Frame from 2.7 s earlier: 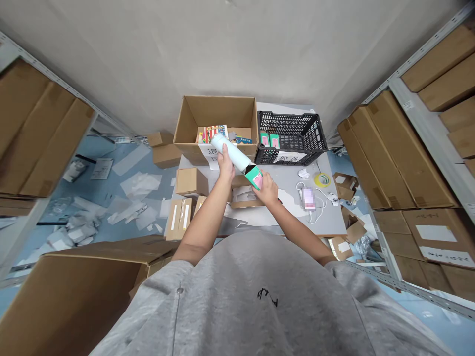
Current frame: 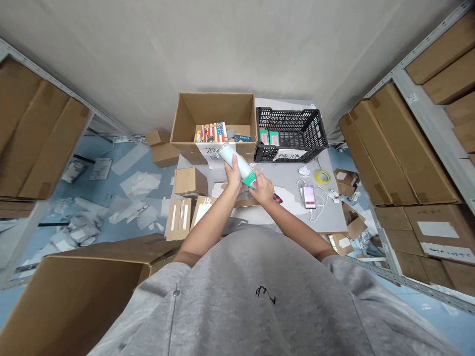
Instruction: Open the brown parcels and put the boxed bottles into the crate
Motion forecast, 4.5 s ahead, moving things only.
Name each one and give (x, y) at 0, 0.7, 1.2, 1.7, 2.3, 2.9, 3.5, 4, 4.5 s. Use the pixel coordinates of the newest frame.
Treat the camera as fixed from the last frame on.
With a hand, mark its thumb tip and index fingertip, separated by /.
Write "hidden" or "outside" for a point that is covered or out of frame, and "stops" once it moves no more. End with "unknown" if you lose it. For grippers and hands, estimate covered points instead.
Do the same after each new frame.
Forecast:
pale blue bottle: (236, 163) (243, 161) (250, 161) hidden hidden hidden hidden hidden hidden
green and pink product box: (251, 180) (250, 173) (254, 171) (255, 166) (256, 175) (257, 175) (253, 176) (270, 167) (278, 133)
left hand: (235, 154)/(235, 155) (248, 157)/(231, 149) (255, 162)/(247, 152) (261, 169)/(252, 158) unknown
right hand: (251, 186)/(254, 169) (250, 181)/(255, 163) (252, 178)/(260, 161) (255, 172)/(262, 156) (249, 181)/(261, 160) (251, 180)/(263, 160) (245, 179)/(258, 159) (271, 170)/(278, 162) (283, 139)/(286, 131)

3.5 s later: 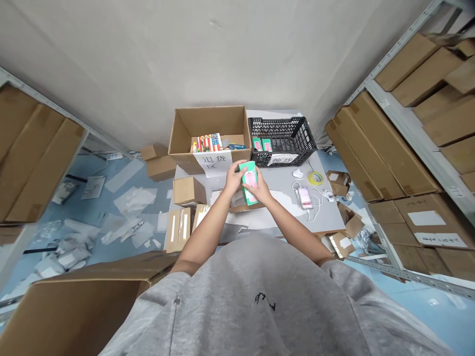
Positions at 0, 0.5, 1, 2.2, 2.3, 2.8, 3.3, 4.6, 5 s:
green and pink product box: (249, 181) (265, 171) (270, 139) (260, 143) stops
left hand: (248, 165)/(248, 159) (262, 177)/(260, 166) (274, 142)/(272, 135) (261, 143)/(259, 138) (257, 147)/(257, 142) (226, 200)/(230, 199) (226, 200)/(228, 196) (284, 176)/(285, 173) (209, 208)/(206, 206)
right hand: (243, 183)/(253, 164) (266, 173)/(272, 165) (275, 145)/(277, 137) (266, 148)/(262, 144) (266, 151)/(262, 148) (260, 202)/(263, 192) unknown

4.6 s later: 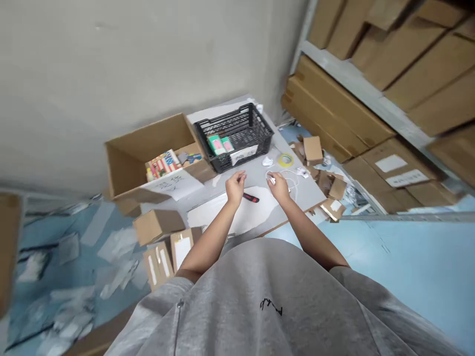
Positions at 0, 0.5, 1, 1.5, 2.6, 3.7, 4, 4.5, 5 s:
long brown parcel with white label: (183, 248) (185, 244) (192, 239) (215, 207) (218, 210) (217, 207) stops
red and black utility knife: (251, 198) (251, 198) (251, 198) (251, 198) (238, 187) (195, 219) (195, 219) (208, 211) (221, 207)
left hand: (245, 176)/(246, 172) (180, 236)/(178, 235) (201, 249)/(177, 239) (214, 220)/(210, 197) (205, 217)/(195, 218) (213, 219)/(203, 220) stops
right hand: (269, 180)/(267, 175) (194, 225)/(190, 221) (198, 232)/(194, 227) (221, 221)/(214, 199) (241, 190)/(238, 185) (208, 216)/(202, 214) (210, 218)/(204, 213) (224, 206)/(218, 205) (237, 202)/(228, 200)

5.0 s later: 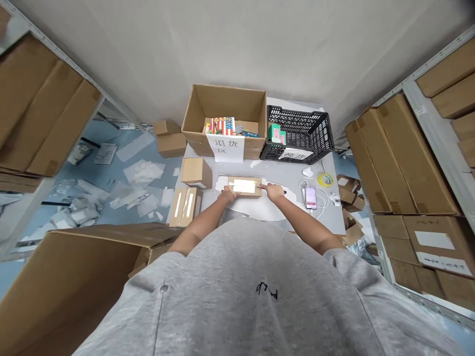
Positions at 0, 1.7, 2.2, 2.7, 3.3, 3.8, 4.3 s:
right hand: (269, 191)/(260, 186) (261, 200)/(264, 185) (258, 188)/(261, 182) (253, 193)/(258, 183) (250, 194)/(258, 186) unknown

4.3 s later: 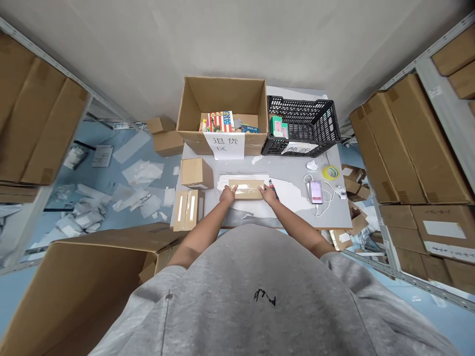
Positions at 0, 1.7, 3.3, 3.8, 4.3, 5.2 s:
left hand: (236, 186)/(230, 189) (241, 186)/(232, 178) (235, 189)/(234, 184) (254, 192)/(244, 177) (244, 200)/(234, 174) (239, 190)/(228, 188)
right hand: (259, 188)/(260, 186) (246, 180)/(251, 175) unknown

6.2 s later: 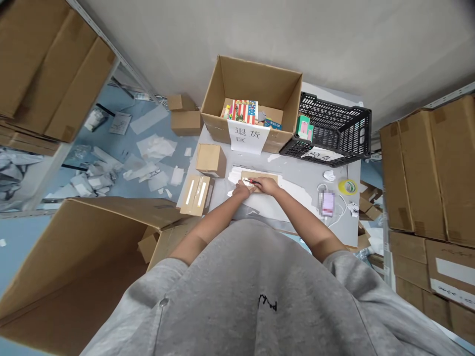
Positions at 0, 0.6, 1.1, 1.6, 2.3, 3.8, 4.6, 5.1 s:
red and black utility knife: (255, 183) (254, 181) (260, 181) (279, 186) hidden (277, 199) (282, 201) (285, 184)
right hand: (252, 186)/(249, 180) (254, 187)/(251, 180) (260, 186)/(256, 181) (287, 193)/(278, 184) unknown

